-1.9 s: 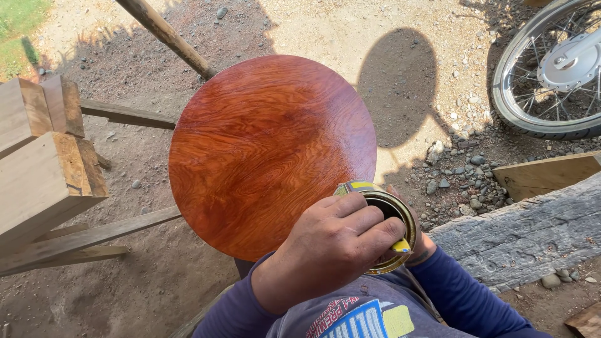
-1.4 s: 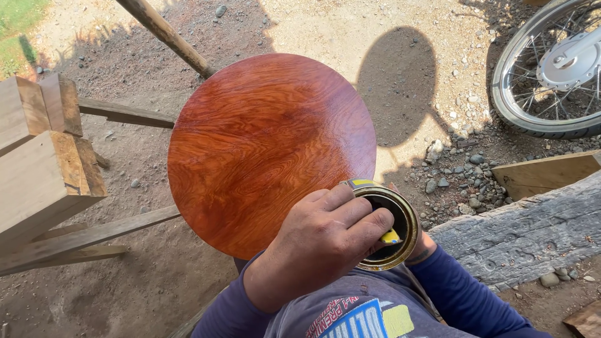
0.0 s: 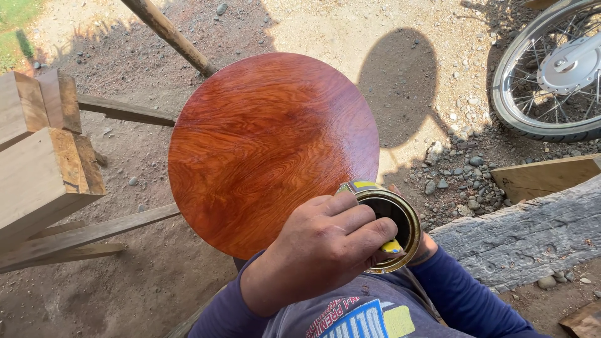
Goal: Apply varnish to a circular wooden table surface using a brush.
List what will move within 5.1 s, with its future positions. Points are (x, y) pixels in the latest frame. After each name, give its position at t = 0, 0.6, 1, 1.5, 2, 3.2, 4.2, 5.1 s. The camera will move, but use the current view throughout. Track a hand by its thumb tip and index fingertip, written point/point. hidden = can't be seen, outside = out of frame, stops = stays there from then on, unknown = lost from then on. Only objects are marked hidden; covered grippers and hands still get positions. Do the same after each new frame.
blue and yellow paintbrush: (390, 246) (378, 238) (374, 231) (383, 229) (383, 233) (355, 242) (313, 99) (358, 90)
green and yellow varnish can: (383, 225) (383, 225) (380, 224) (377, 219) (379, 216) (381, 219) (426, 208) (453, 193)
left hand: (383, 252)/(392, 231) (394, 247)/(387, 222) (389, 239)/(385, 215) (405, 266)/(390, 242) (408, 259)/(390, 238) (348, 299)/(323, 262) (297, 80)/(296, 88) (371, 67)/(353, 76)
right hand: (395, 218)/(371, 214) (388, 193)/(358, 195) (392, 192)/(360, 197) (394, 196)/(362, 196) (390, 200)/(361, 196) (384, 209)/(360, 209) (441, 179)/(392, 179) (460, 172)/(418, 159)

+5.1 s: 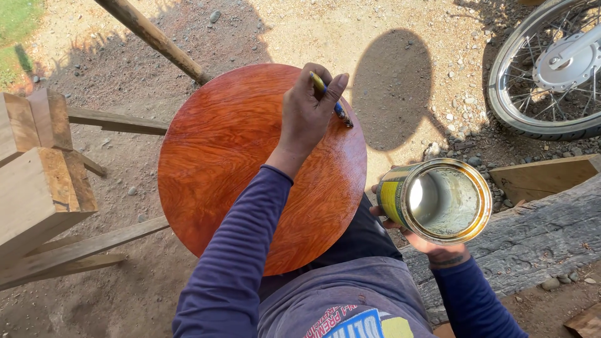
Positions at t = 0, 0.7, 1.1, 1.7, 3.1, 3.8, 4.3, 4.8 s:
blue and yellow paintbrush: (333, 101) (246, 150) (251, 138) (327, 92) (341, 88) (359, 87) (335, 59) (339, 87)
green and yellow varnish can: (436, 201) (428, 198) (427, 196) (448, 204) (442, 199) stops
left hand: (344, 79)/(328, 88) (246, 130)/(235, 138) (253, 121)/(238, 125) (337, 79)/(323, 77) (350, 74)/(338, 69) (371, 76)/(357, 68) (350, 51)/(335, 51) (352, 80)/(337, 75)
right hand: (442, 179)/(401, 168) (423, 183)/(386, 178) (418, 179)/(381, 179) (446, 191)/(404, 179) (436, 181)/(401, 170) (444, 178)/(407, 166) stops

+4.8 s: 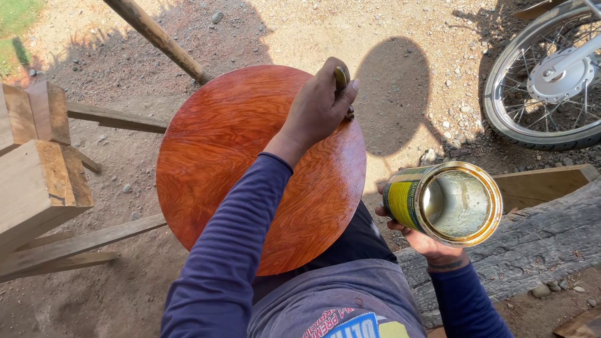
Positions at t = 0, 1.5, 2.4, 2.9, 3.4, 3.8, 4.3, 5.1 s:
blue and yellow paintbrush: (344, 90) (332, 138) (316, 100) (293, 127) (332, 90) (276, 116) (339, 103) (259, 153)
green and yellow varnish can: (444, 203) (447, 196) (443, 192) (438, 185) (445, 192) (441, 189) (445, 191) (434, 185)
left hand: (357, 84)/(342, 78) (343, 139)/(330, 132) (328, 91)/(314, 89) (304, 120)/(286, 118) (344, 78)/(331, 76) (284, 100)/(274, 100) (351, 94)/(339, 90) (266, 139)/(255, 139)
right hand: (443, 184)/(408, 171) (454, 182)/(404, 171) (443, 183)/(402, 168) (439, 174)/(397, 165) (447, 181)/(399, 172) (439, 179)/(399, 168) (442, 183)/(402, 169) (434, 173)/(390, 169)

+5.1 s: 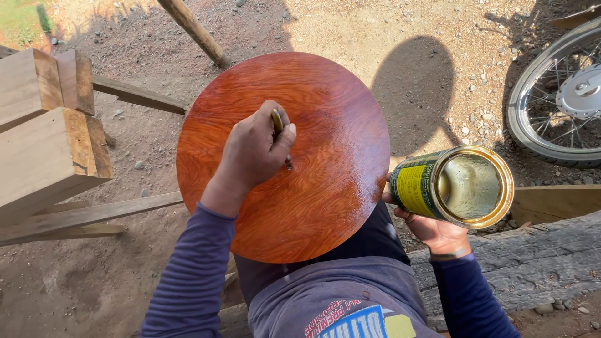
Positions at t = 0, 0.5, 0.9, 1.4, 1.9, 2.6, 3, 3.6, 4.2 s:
blue and yellow paintbrush: (283, 138) (345, 130) (278, 175) (356, 106) (356, 108) (351, 122) (368, 123) (293, 172) (345, 157)
green and yellow varnish can: (452, 187) (458, 196) (442, 188) (450, 200) (453, 202) (452, 192) (466, 196) (455, 188) (464, 197)
left hand: (291, 124)/(280, 124) (358, 126)/(344, 122) (287, 167)/(273, 164) (371, 100)/(355, 97) (371, 102)/(356, 99) (363, 121)/(349, 114) (380, 125)/(365, 116) (299, 164)/(288, 161) (356, 166)/(344, 154)
right hand: (453, 175)/(408, 167) (461, 184)/(416, 172) (429, 182)/(397, 169) (445, 186)/(403, 177) (457, 191)/(411, 177) (448, 183)/(408, 171) (472, 183)/(421, 170) (453, 180)/(413, 167) (471, 186)/(424, 171)

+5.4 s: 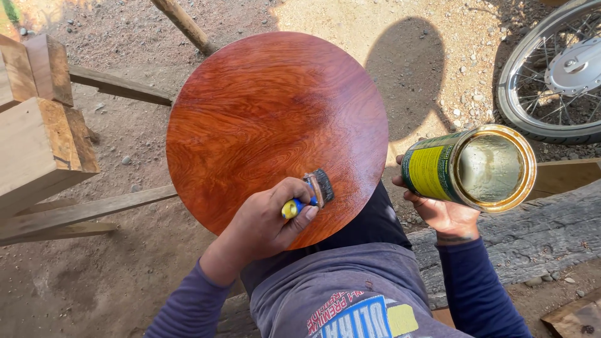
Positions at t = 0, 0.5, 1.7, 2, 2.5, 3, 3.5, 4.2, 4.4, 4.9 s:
blue and yellow paintbrush: (305, 198) (341, 205) (168, 245) (136, 235) (146, 234) (155, 233) (158, 232) (157, 261) (160, 267) (146, 270)
green and yellow varnish can: (467, 169) (468, 166) (484, 224) (483, 254) (501, 260) (513, 259) (525, 262) stops
round reddish wooden table: (277, 141) (277, 141) (277, 141) (277, 141) (277, 141) (277, 141) (277, 141) (277, 141) (318, 124) (329, 124)
left hand: (315, 213)/(306, 200) (352, 220)/(343, 208) (186, 229)/(185, 233) (156, 225)/(156, 234) (162, 221)/(161, 232) (171, 218)/(168, 225) (171, 219)/(170, 225) (170, 247)/(163, 244) (172, 252)/(166, 247) (161, 253)/(156, 250)
right hand: (471, 159)/(424, 145) (472, 157)/(419, 144) (461, 212)/(453, 189) (514, 235)/(487, 235) (532, 246)/(519, 244) (551, 257)/(534, 254) unknown

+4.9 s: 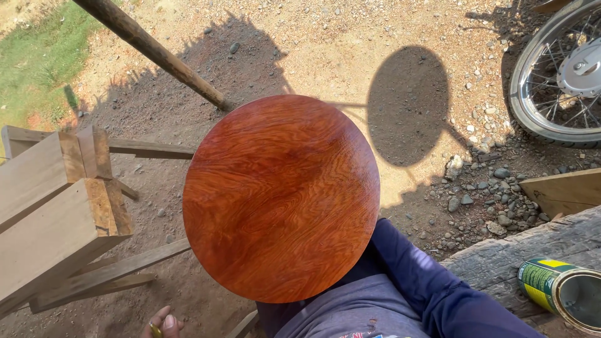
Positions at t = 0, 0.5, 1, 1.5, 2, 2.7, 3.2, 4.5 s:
blue and yellow paintbrush: (156, 331) (144, 297) (366, 110) (429, 90) (448, 125) (433, 167) (434, 99) (330, 15)
round reddish wooden table: (281, 198) (282, 176) (304, 183) (315, 177) (304, 178) (300, 180) (306, 178) (289, 194)
left hand: (169, 313)/(165, 309) (167, 278)/(159, 264) (385, 125)/(361, 114) (418, 100)/(422, 90) (431, 136)/(430, 127) (464, 171)/(445, 161) (437, 109)/(435, 97) (328, 26)/(322, 19)
right hand: (342, 171)/(321, 169) (341, 176)/(314, 175) (349, 172)/(313, 176) (357, 178)/(327, 190) (345, 181)/(321, 194) (343, 182)/(315, 194) (347, 184)/(328, 177) (339, 205)/(329, 198)

